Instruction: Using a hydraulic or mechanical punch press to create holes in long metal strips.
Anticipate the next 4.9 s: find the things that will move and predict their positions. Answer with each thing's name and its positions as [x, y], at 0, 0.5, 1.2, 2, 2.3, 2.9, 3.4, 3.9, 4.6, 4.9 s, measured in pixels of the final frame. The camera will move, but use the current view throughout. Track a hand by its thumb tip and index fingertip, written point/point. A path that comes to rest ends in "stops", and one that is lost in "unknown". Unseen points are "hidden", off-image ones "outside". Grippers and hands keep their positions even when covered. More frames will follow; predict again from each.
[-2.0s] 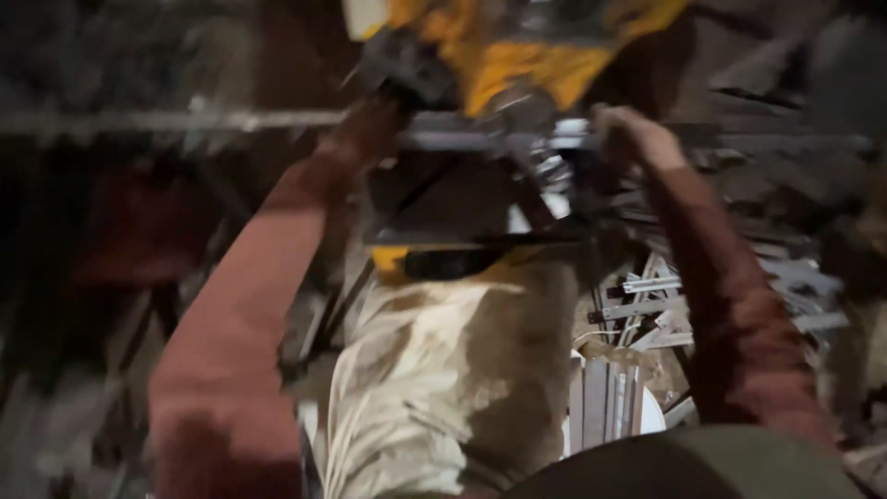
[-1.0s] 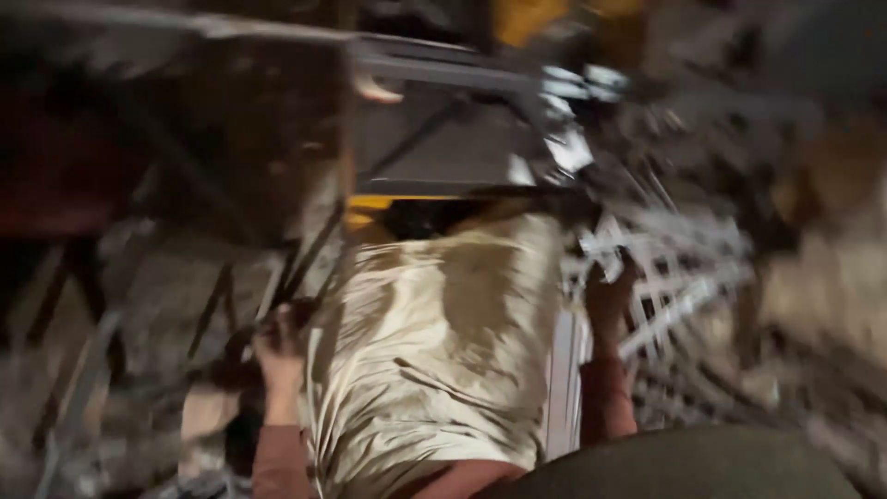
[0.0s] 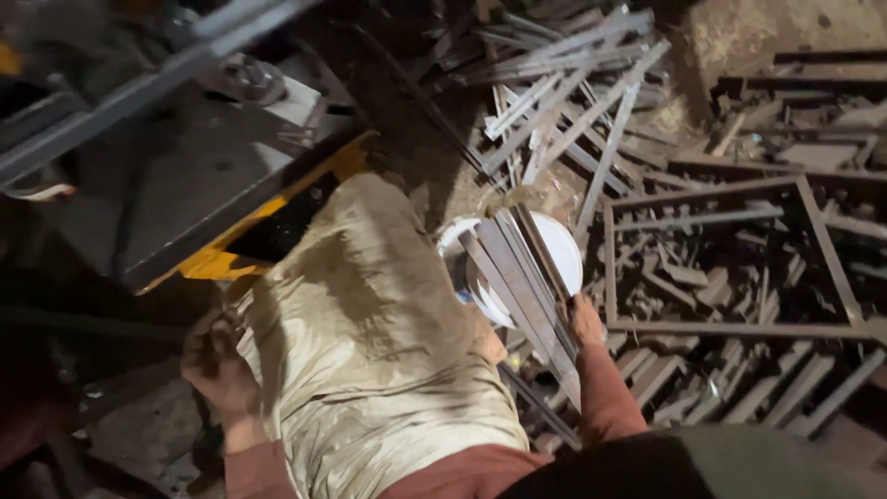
long punched metal channel strip: [215, 42] [215, 42] [215, 42] [215, 42] [215, 42] [215, 42] [244, 63] [241, 65] [247, 64] [284, 52]
short rusty metal bar: [545, 266] [562, 236] [178, 175] [177, 168] [234, 202] [486, 244] [519, 234] [519, 234] [484, 241] [484, 241]
left hand: [219, 325]/[221, 314] [209, 327]/[213, 315] [102, 217]/outside [118, 227]/[3, 193] [79, 217]/outside [75, 210]/[17, 177] [95, 202]/[16, 183] [95, 209]/[24, 186] [93, 215]/[34, 200] [98, 216]/[49, 211]
right hand: [561, 305]/[573, 300] [574, 286]/[582, 283] [310, 225]/[308, 205] [275, 204]/[280, 189] [361, 258]/[362, 236] [507, 295]/[522, 279] [532, 293]/[546, 273] [534, 298]/[545, 289] [480, 153]/[482, 160] [360, 21]/[337, 38]

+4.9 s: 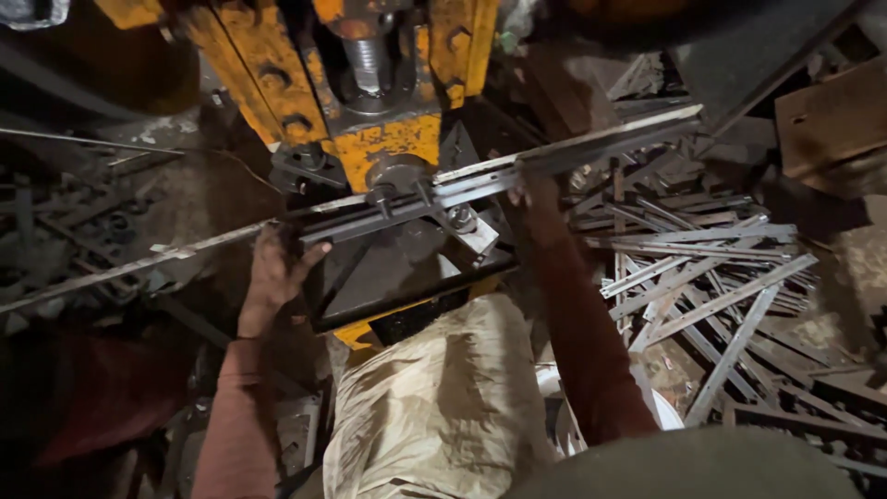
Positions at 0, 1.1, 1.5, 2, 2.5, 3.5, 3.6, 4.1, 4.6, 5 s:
long punched metal channel strip: [496, 180] [561, 160] [588, 152] [594, 151] [593, 156] [590, 159] [593, 160] [588, 159] [584, 162] [587, 167]
left hand: [326, 248]/[299, 237] [365, 238]/[321, 218] [410, 246]/[390, 215] [420, 236]/[407, 203] stops
right hand: [538, 168]/[515, 174] [576, 150]/[577, 146] [602, 145]/[604, 140] [602, 135]/[607, 135] [604, 140]/[629, 142] [601, 145]/[610, 147] [601, 146]/[609, 149] [600, 140]/[603, 145] [600, 144]/[607, 149] [596, 163]/[596, 172]

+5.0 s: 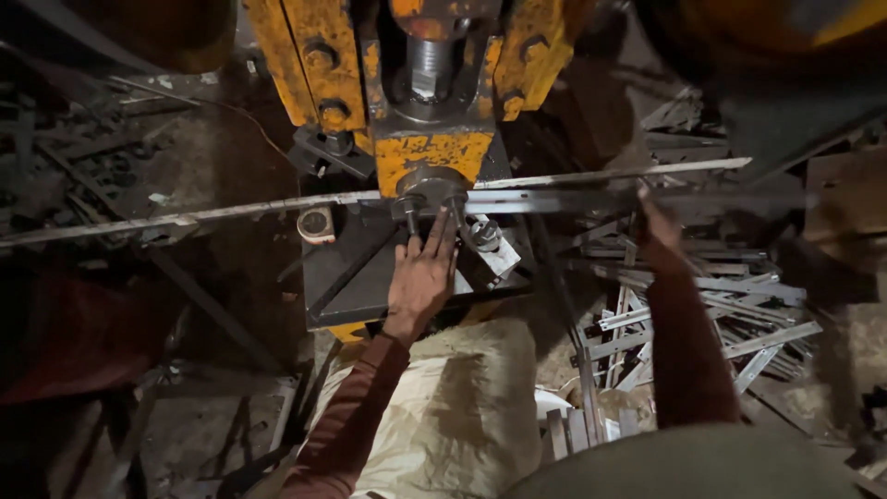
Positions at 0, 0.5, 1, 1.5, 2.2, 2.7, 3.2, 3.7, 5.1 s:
long punched metal channel strip: [631, 201] [676, 196] [832, 245] [601, 218] [169, 472] [172, 406] [132, 305] [164, 266] [174, 265]
left hand: [453, 256]/[449, 220] [458, 262]/[458, 225] [464, 278]/[470, 253] [542, 347]/[518, 289] [308, 414]/[305, 396] [234, 375]/[229, 357] [187, 282]/[148, 263] [194, 251]/[174, 241] [190, 252]/[177, 247]
right hand: [642, 199]/[640, 208] [669, 187]/[691, 201] outside [637, 285]/[650, 279] [361, 430]/[371, 389] [400, 367]/[387, 351] [337, 308]/[345, 265] [335, 298]/[353, 247] [334, 294]/[347, 245]

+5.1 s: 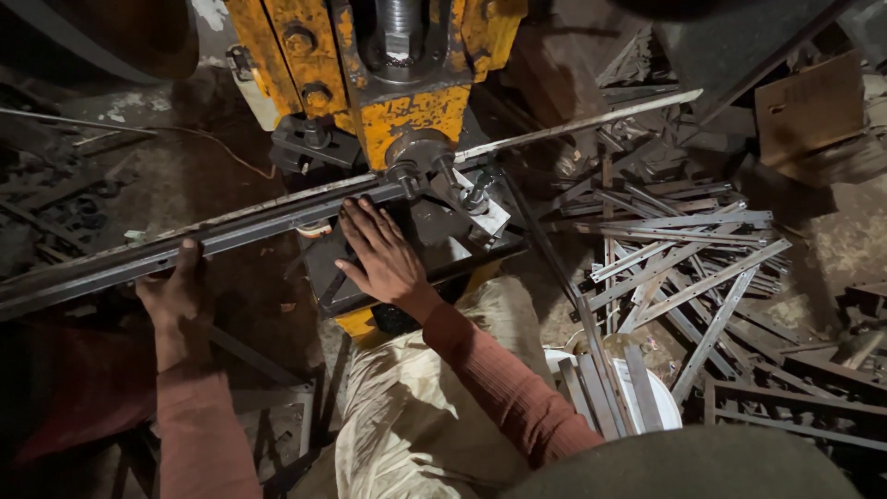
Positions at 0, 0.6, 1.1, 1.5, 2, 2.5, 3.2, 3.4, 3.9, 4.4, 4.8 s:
long punched metal channel strip: [180, 251] [170, 258] [171, 257] [161, 256] [171, 284] [198, 256] [228, 240] [226, 239] [226, 238] [224, 237] [220, 246]
left hand: [192, 240]/[179, 238] [182, 248]/[167, 243] [182, 247]/[166, 244] [175, 247]/[156, 245] [193, 263]/[176, 256] [215, 244]/[194, 234] [240, 228]/[226, 226] [239, 230]/[229, 231] [237, 227]/[227, 224] [234, 228]/[224, 226] [237, 236]/[240, 233]
right hand: [338, 262]/[343, 213] [330, 268]/[335, 219] [330, 265]/[334, 217] [330, 267]/[335, 219] [332, 268]/[335, 221] [356, 253]/[378, 205] [379, 243]/[396, 196] [380, 242]/[395, 196] [381, 239]/[394, 196] [378, 240]/[392, 195] [379, 249]/[391, 205]

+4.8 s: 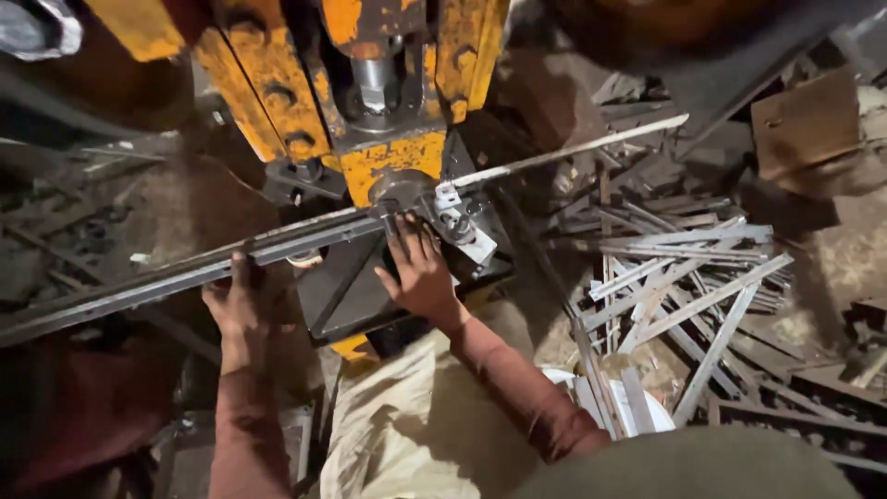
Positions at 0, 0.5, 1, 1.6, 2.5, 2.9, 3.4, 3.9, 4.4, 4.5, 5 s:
long punched metal channel strip: [224, 266] [220, 267] [221, 270] [224, 268] [249, 236] [246, 237] [238, 252] [224, 259] stops
short grey metal bar: [638, 401] [638, 401] [638, 401] [638, 401] [644, 423] [670, 425] [589, 388] [397, 249] [384, 245] [388, 236] [466, 323]
left hand: [241, 256]/[244, 254] [239, 253]/[243, 258] [240, 250]/[243, 253] [228, 246]/[242, 244] [246, 225]/[253, 235] [230, 220]/[249, 229] [233, 237]/[246, 236] [249, 234]/[251, 237] [245, 238]/[246, 247] [244, 239]/[246, 248] [243, 248]/[244, 246]
right hand: [378, 270]/[390, 228] [377, 267]/[389, 225] [378, 265]/[389, 224] [381, 265]/[394, 226] [650, 450]/[662, 432] [659, 482]/[666, 466] [609, 448]/[613, 443] [479, 320]/[461, 284] [466, 308]/[451, 277] [460, 303]/[447, 275] [528, 384]/[524, 350]

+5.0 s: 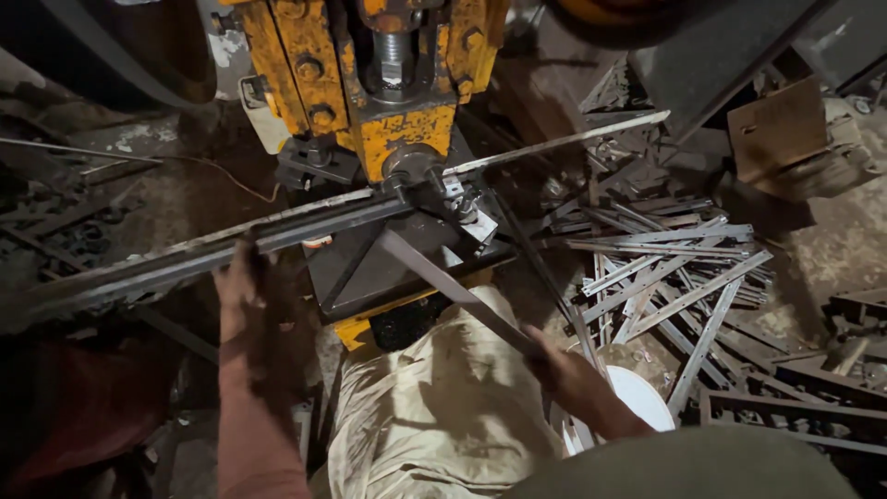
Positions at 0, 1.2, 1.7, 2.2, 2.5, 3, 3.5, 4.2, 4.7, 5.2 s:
long punched metal channel strip: [229, 251] [240, 267] [251, 240] [258, 227] [260, 227] [274, 233] [289, 226] [286, 227] stops
short grey metal bar: [468, 301] hidden hidden hidden [627, 353] stops
left hand: [244, 236]/[245, 235] [248, 250]/[244, 250] [264, 222]/[262, 222] [277, 212]/[256, 206] [283, 209]/[264, 208] [303, 210]/[285, 204] [268, 220]/[279, 209] [268, 224]/[268, 222] stops

